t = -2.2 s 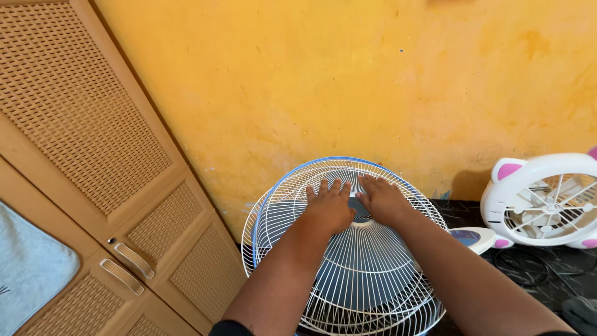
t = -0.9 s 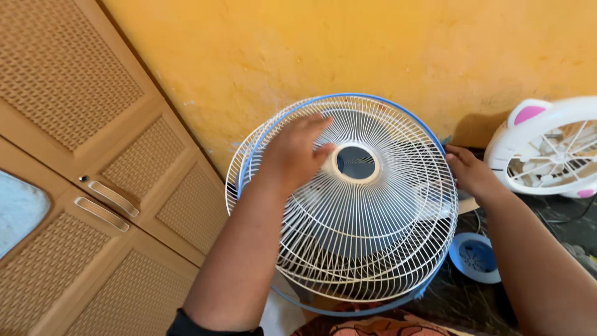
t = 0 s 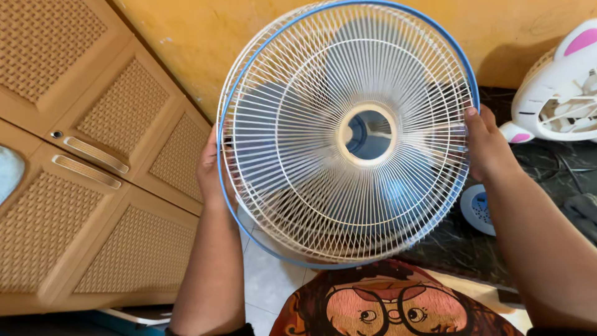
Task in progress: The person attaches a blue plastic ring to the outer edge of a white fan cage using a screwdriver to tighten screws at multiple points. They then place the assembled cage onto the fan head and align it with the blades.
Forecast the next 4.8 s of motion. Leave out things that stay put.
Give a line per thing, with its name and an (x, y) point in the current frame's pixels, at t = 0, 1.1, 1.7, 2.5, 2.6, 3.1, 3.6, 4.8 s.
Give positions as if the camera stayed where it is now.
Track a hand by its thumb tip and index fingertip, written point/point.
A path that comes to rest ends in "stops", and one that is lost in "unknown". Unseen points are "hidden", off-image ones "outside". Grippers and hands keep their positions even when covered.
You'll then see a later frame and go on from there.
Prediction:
white wire fan cage with blue ring: (351, 133) (345, 144) (347, 134) (351, 134) (353, 137) (348, 135) stops
left hand: (231, 142)/(227, 122) (216, 193)/(222, 161) (229, 182)/(222, 150) (239, 180)/(228, 150) (238, 183)/(227, 156) (236, 175)/(223, 142) (232, 174)/(224, 158) (222, 177)/(222, 153)
right hand: (471, 111)/(464, 106) (477, 113)/(464, 108) (480, 126)/(467, 119) (478, 129)/(468, 120) (478, 131)/(467, 122) (470, 146)/(468, 133) (464, 171)/(462, 159) (464, 176)/(451, 170)

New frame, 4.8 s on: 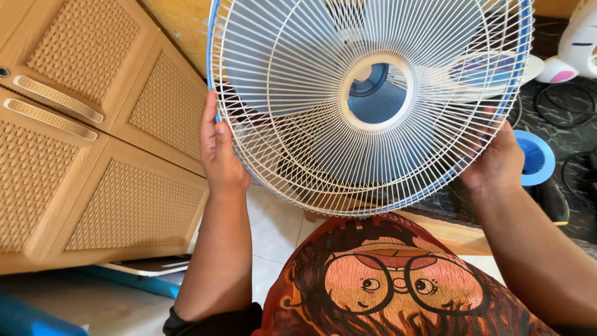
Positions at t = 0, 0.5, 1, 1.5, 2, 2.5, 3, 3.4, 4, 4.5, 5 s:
white wire fan cage with blue ring: (369, 77) (370, 76) (366, 82) (370, 94) (360, 109) (363, 109) (361, 111) (380, 107) (381, 107) (390, 137) (447, 175)
left hand: (220, 123)/(216, 94) (197, 122)/(178, 106) (176, 130)/(192, 123) (179, 143)/(202, 146) (175, 159)/(209, 155) (170, 166)/(202, 162) (175, 165)/(207, 165) (180, 151)/(213, 164) (186, 145)/(220, 155) (204, 145)/(235, 137) (256, 164)/(268, 153)
right hand: (496, 121)/(482, 115) (502, 110)/(489, 103) (510, 103)/(491, 93) (524, 96)/(488, 98) (517, 91)/(501, 96) (552, 73)/(516, 80) (554, 61)/(515, 69) outside/(574, 36) outside/(545, 24) outside/(560, 93) outside

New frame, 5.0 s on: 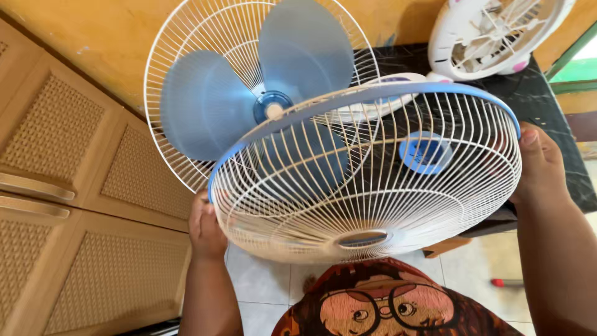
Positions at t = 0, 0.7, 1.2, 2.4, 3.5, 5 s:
white wire fan cage with blue ring: (364, 177) (418, 177) (417, 178) (415, 175) (431, 165) (279, 117)
left hand: (208, 203)/(219, 191) (262, 175)/(279, 178) (265, 167)/(278, 180) (277, 160)/(288, 178) (284, 149)/(286, 156) (137, 137)/(129, 136)
right hand: (535, 137)/(502, 145) (592, 115)/(574, 131) (549, 101)/(536, 104) (438, 89)/(460, 89) (584, 98)/(575, 77) (422, 72)/(401, 62)

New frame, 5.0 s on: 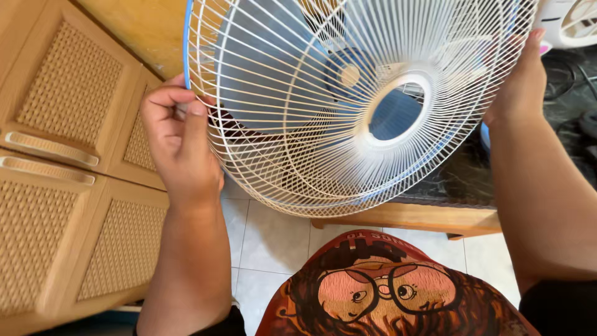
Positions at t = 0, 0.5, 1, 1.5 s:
white wire fan cage with blue ring: (359, 84) (346, 86) (346, 111) (337, 105)
left hand: (199, 102)/(188, 100) (186, 109)/(176, 101) (175, 160)/(187, 153) (181, 181)/(197, 175)
right hand: (540, 33)/(503, 20) (487, 83)/(462, 81) (505, 98)/(488, 101) (501, 109)/(467, 121)

